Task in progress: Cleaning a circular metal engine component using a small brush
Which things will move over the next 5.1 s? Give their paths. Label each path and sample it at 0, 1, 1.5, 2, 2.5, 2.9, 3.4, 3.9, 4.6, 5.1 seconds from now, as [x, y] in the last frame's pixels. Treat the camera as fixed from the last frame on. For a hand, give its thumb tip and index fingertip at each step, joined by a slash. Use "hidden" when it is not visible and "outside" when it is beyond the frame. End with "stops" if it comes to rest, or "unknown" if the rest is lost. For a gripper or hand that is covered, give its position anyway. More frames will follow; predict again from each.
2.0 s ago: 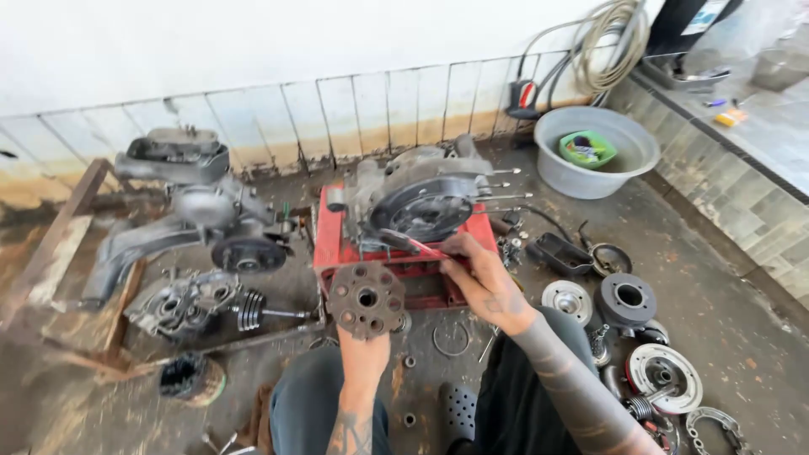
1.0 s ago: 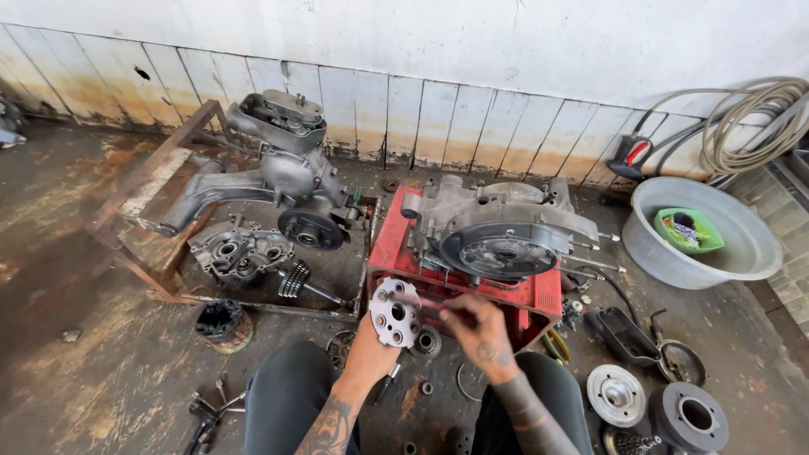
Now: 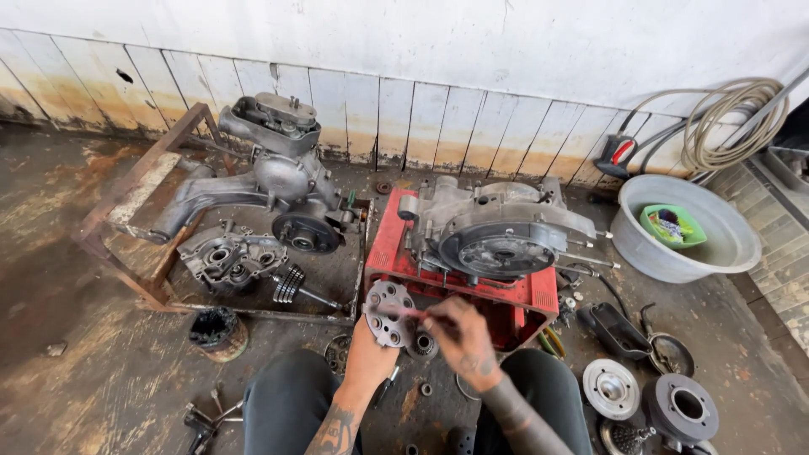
small red-handled brush: [415, 313] [418, 305] [406, 324] [420, 311] [400, 331] [413, 313] [419, 310] [411, 318] [437, 289] [397, 335]
right hand: [429, 322]/[429, 312] [429, 324]/[429, 316] [425, 331]/[424, 322] [432, 325]/[433, 319] [425, 334]/[426, 323] [431, 324]/[432, 314] [433, 322]/[436, 315] [430, 326]/[431, 317] [449, 310]/[450, 306] [423, 337]/[424, 327]

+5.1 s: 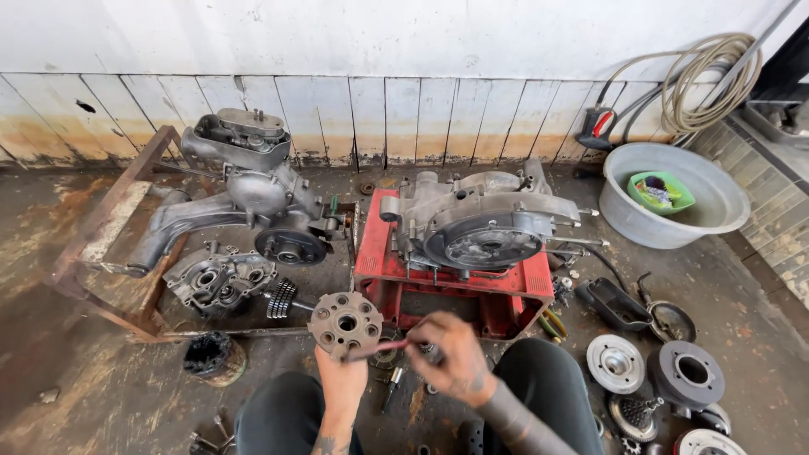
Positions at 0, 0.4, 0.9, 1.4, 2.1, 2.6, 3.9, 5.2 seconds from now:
small red-handled brush: [386, 346] [388, 340] [411, 309] [399, 334] [406, 314] [415, 311] [410, 315] [417, 309]
right hand: [413, 344]/[413, 334] [416, 339]/[416, 331] [426, 320]/[426, 315] [424, 334]/[424, 322] [430, 320]/[430, 307] [430, 320]/[431, 311] stops

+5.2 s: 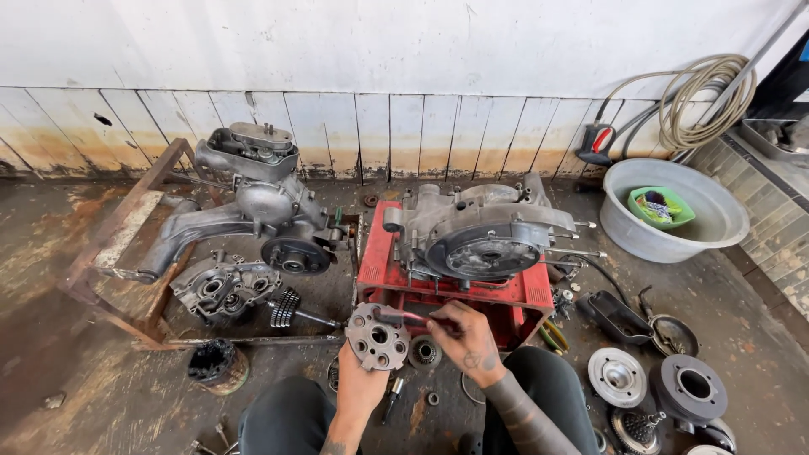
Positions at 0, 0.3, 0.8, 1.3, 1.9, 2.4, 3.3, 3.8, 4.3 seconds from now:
small red-handled brush: [417, 318] [417, 322] [410, 343] [418, 331] [408, 349] [424, 324] [409, 335] [421, 321] [410, 338]
right hand: [429, 331]/[428, 325] [428, 337]/[428, 330] [429, 347]/[429, 339] [434, 341]/[434, 334] [428, 348]/[428, 340] [438, 337]/[439, 333] [429, 342]/[429, 338] [439, 334]/[440, 328] [428, 341]/[429, 338]

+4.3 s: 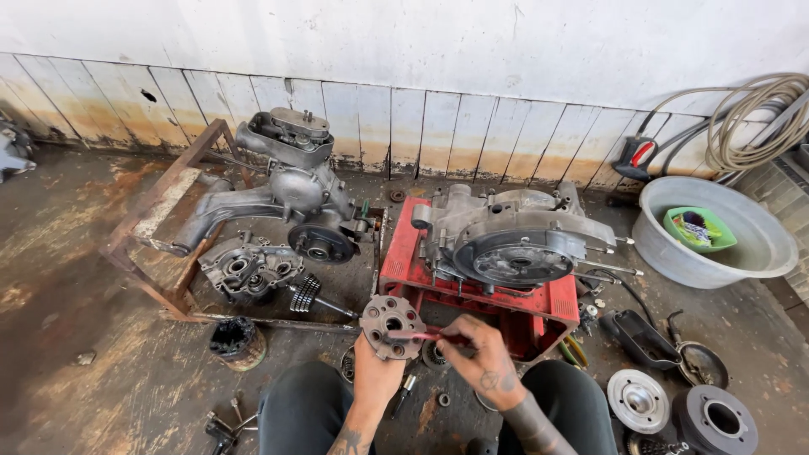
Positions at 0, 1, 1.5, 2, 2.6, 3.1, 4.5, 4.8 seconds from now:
small red-handled brush: [426, 336] [425, 342] [436, 318] [433, 326] [441, 324] [439, 338] [437, 336] [438, 343]

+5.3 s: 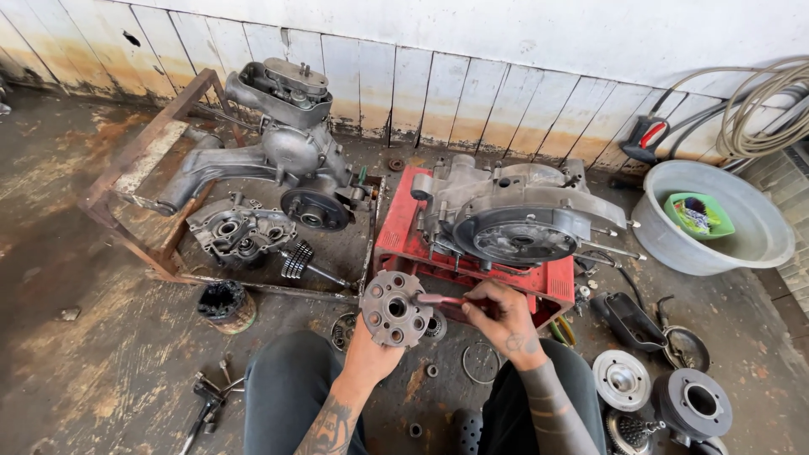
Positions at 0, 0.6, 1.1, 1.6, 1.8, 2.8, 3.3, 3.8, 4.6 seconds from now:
small red-handled brush: [451, 301] [450, 307] [450, 312] [449, 308] [444, 317] [443, 297] [426, 323] [438, 307] [425, 322]
right hand: [462, 312]/[465, 306] [465, 317]/[464, 306] [465, 320]/[465, 308] [464, 315]/[465, 306] [457, 323]/[458, 314] [458, 312]/[461, 302] [446, 328]/[447, 312] [453, 317]/[454, 306] [444, 326]/[443, 313]

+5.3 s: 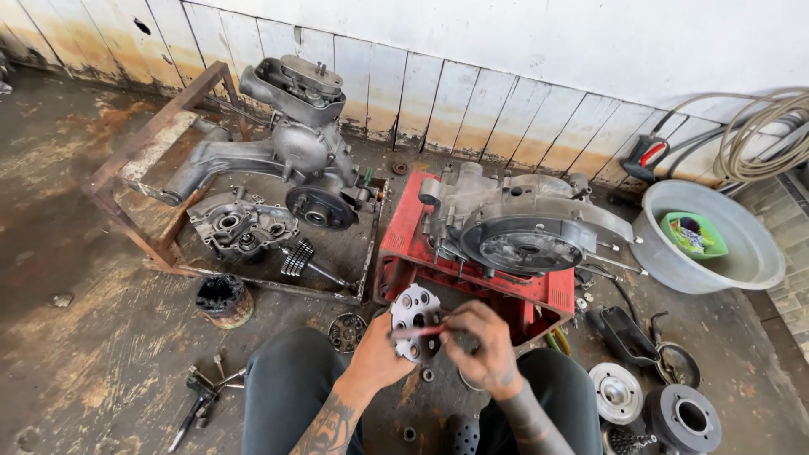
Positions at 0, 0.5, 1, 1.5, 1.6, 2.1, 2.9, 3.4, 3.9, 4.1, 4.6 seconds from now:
small red-handled brush: [430, 330] [428, 324] [430, 317] [414, 344] [429, 323] [426, 335] [444, 311] [444, 322] [432, 323] [441, 316] [415, 341]
right hand: [446, 336]/[446, 322] [446, 330]/[447, 318] [441, 334]/[443, 323] [434, 346]/[433, 333] [442, 336]/[442, 324] [447, 337]/[447, 325] [458, 323]/[459, 314] [460, 328]/[460, 317] [451, 332]/[450, 320] [457, 327]/[457, 316] [443, 344]/[441, 333]

